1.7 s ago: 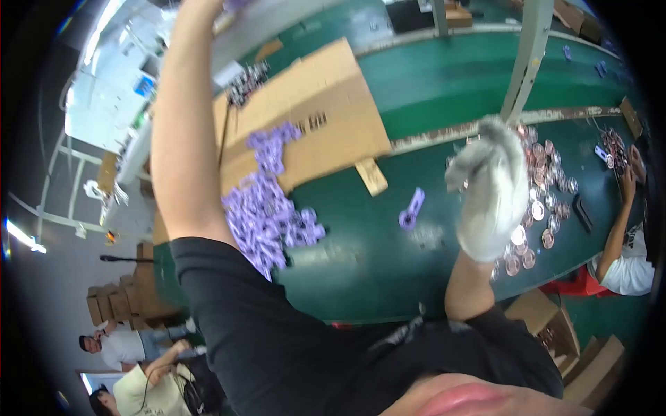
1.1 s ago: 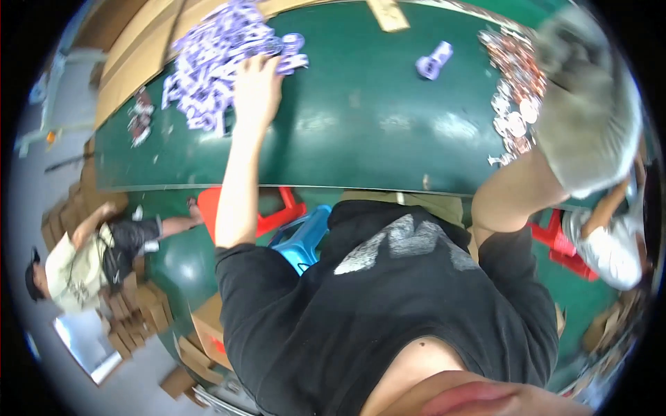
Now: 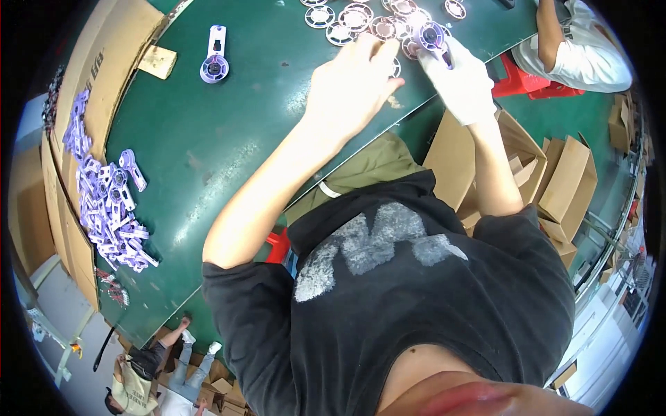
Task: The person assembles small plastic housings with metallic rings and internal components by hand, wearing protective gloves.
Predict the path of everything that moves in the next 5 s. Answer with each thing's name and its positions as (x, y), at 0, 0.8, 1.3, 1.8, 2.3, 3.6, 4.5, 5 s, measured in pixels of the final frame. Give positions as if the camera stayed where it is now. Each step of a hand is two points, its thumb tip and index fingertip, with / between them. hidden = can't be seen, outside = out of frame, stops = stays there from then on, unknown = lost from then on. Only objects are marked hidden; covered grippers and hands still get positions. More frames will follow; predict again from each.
purple plastic fan housing: (436, 42) (239, 95) (234, 97) (184, 30) hidden hidden hidden hidden
purple plastic fan housing: (214, 56) (214, 56) (214, 56) (214, 56) (215, 93) (250, 91) hidden hidden
rose-gold ring grille: (390, 68) (215, 102) (231, 108) hidden hidden hidden hidden hidden
rose-gold ring grille: hidden hidden hidden hidden outside (234, 105) hidden hidden
left hand: (403, 84)/(396, 40) (239, 106)/(205, 85) (243, 111)/(219, 80) (145, 33)/(158, 31) outside (247, 116)/(227, 81) (138, 24)/(148, 16) (145, 148)/(129, 148)
right hand: (421, 50)/(427, 36) (245, 97)/(241, 80) (230, 122)/(235, 106) (239, 64)/(219, 46) (237, 84)/(223, 78) (235, 110)/(242, 92) (233, 85)/(236, 65) (234, 91)/(234, 82)

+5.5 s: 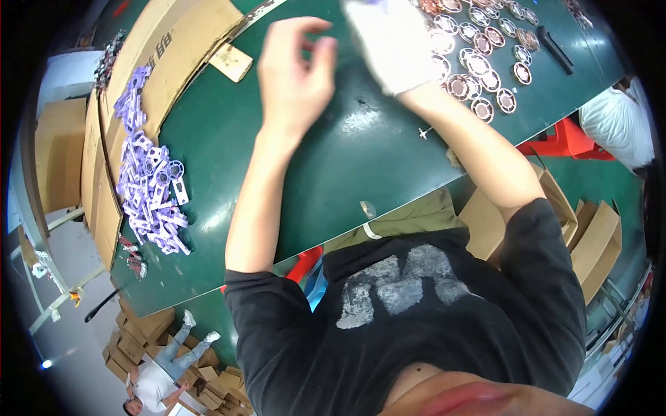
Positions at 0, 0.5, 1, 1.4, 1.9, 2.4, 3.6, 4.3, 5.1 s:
purple plastic fan housing: (234, 103) (332, 24) (319, 83) (315, 111) (309, 120) (294, 114) hidden hidden hidden
purple plastic fan housing: (177, 180) (177, 180) (177, 180) (177, 180) (177, 180) (177, 180) (304, 51) (308, 78) (312, 108)
rose-gold ring grille: hidden (337, 93) (295, 121) (301, 110) (306, 118) (294, 121) hidden hidden hidden
rose-gold ring grille: hidden hidden hidden hidden hidden hidden hidden (322, 79) (306, 104)
left hand: (329, 44)/(323, 25) (335, 98)/(329, 89) (303, 132)/(295, 104) (323, 123)/(297, 92) (313, 129)/(299, 94) (311, 121)/(303, 99) (315, 70)/(274, 48) (337, 88)/(323, 60) (324, 120)/(297, 86)
right hand: (348, 21)/(350, 6) (329, 29)/(339, 18) (338, 88)/(337, 64) (328, 111)/(325, 91) (311, 134)/(312, 119) (297, 134)/(301, 117) (297, 79)/(290, 46) (347, 23)/(356, 16) (334, 111)/(335, 96)

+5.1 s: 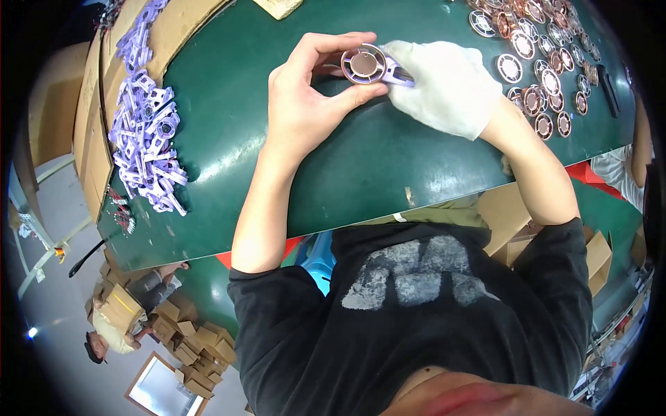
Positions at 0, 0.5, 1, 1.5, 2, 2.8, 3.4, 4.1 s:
purple plastic fan housing: (390, 72) (381, 61) hidden hidden hidden hidden hidden hidden
pile of purple plastic housings: (146, 140) (146, 140) (146, 140) (146, 140) (167, 137) (223, 110) (221, 111) (198, 129)
left hand: (380, 87)/(357, 41) (388, 83)/(379, 37) outside (110, 147)/(101, 157) (138, 149)/(136, 146) (119, 115)/(109, 117) (139, 108)/(136, 102) (256, 192)/(216, 178)
right hand: (391, 79)/(393, 63) (363, 83)/(370, 65) (395, 27)/outside (390, 58)/(380, 31) (382, 51)/(377, 30) (386, 44)/(381, 29) (378, 38)/(377, 26) (361, 77)/(332, 42)

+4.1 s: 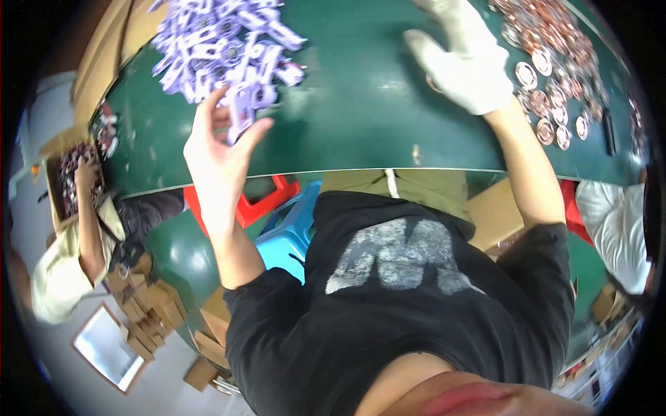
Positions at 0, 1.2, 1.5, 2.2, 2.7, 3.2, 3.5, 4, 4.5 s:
purple plastic fan housing: (241, 112) (454, 26) (446, 43) (445, 50) (446, 47) outside hidden hidden hidden
purple plastic fan housing: hidden hidden hidden hidden hidden hidden outside outside (536, 23)
rose-gold ring grille: (434, 83) (434, 83) (420, 31) (429, 29) (443, 50) hidden hidden hidden hidden
left hand: (269, 117)/(231, 91) (416, 68)/(413, 24) (413, 54)/(433, 20) (424, 52)/(427, 12) (451, 53)/(447, 10) outside outside outside (496, 66)/(513, 36)
right hand: (418, 36)/(403, 1) (464, 29)/(468, 20) (450, 42)/(456, 27) (436, 54)/(444, 25) (434, 60)/(428, 49) (432, 25)/(440, 5) (433, 30)/(435, 9) (413, 30)/(411, 14) (561, 6)/(544, 3)

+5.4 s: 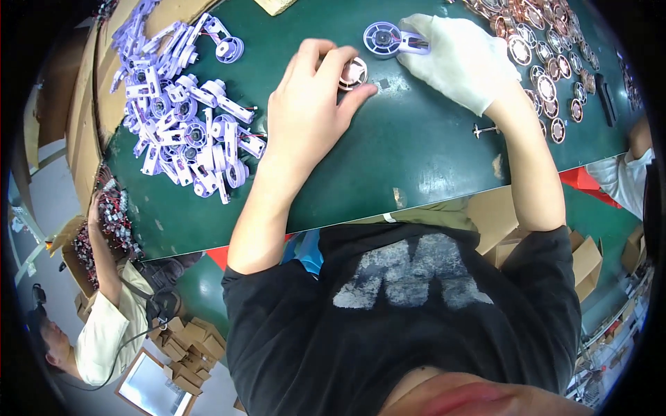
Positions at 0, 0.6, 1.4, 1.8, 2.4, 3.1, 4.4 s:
purple plastic fan housing: (394, 40) (395, 63) (374, 59) hidden hidden hidden hidden
purple plastic fan housing: (224, 41) (224, 41) (224, 41) (224, 41) (322, 31) outside (374, 80)
rose-gold ring grille: (352, 73) (359, 57) (354, 65) hidden hidden hidden hidden
rose-gold ring grille: hidden hidden hidden hidden hidden (404, 55) (364, 92)
left hand: (373, 93)/(355, 57) (372, 76)/(356, 31) (374, 62)/(371, 40) outside (299, 62)/(296, 26) (411, 77)/(407, 38) (395, 125)/(355, 67)
right hand: (406, 48)/(410, 22) (384, 71)/(383, 41) (357, 83)/(364, 65) (366, 52)/(363, 43) (365, 47)/(340, 8) (429, 2)/outside (360, 107)/(362, 112)

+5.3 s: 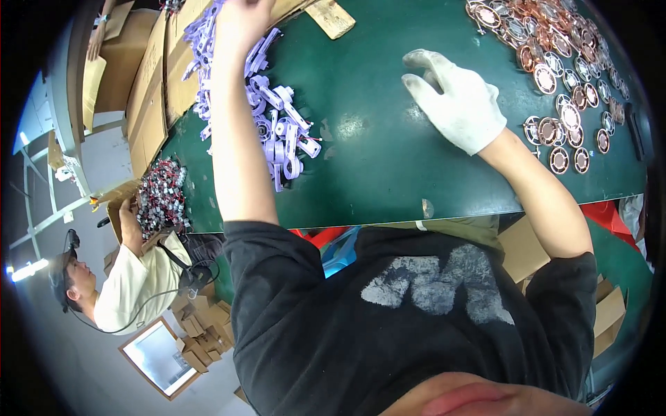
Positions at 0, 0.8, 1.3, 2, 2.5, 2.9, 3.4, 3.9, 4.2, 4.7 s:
purple plastic fan housing: hidden hidden (483, 24) (435, 84) (440, 109) (437, 104) (422, 102) (426, 96) (405, 96) hidden
rose-gold ring grille: hidden hidden (418, 54) (393, 94) (424, 100) (427, 110) (416, 109) (425, 104) hidden hidden
left hand: outside (476, 27)/outside (423, 63)/(421, 40) (398, 111)/(388, 76) (434, 120)/(415, 86) (432, 131)/(424, 97) (429, 119)/(427, 98) (424, 109)/(431, 91) (403, 104)/(406, 88) outside
right hand: (410, 81)/(412, 62) (490, 4)/outside (463, 18)/(471, 16) (447, 93)/(447, 74) (444, 113)/(439, 88) (421, 120)/(428, 113) (424, 118)/(425, 105) (425, 110)/(430, 108) (392, 116)/(403, 104) (409, 94)/(407, 83)

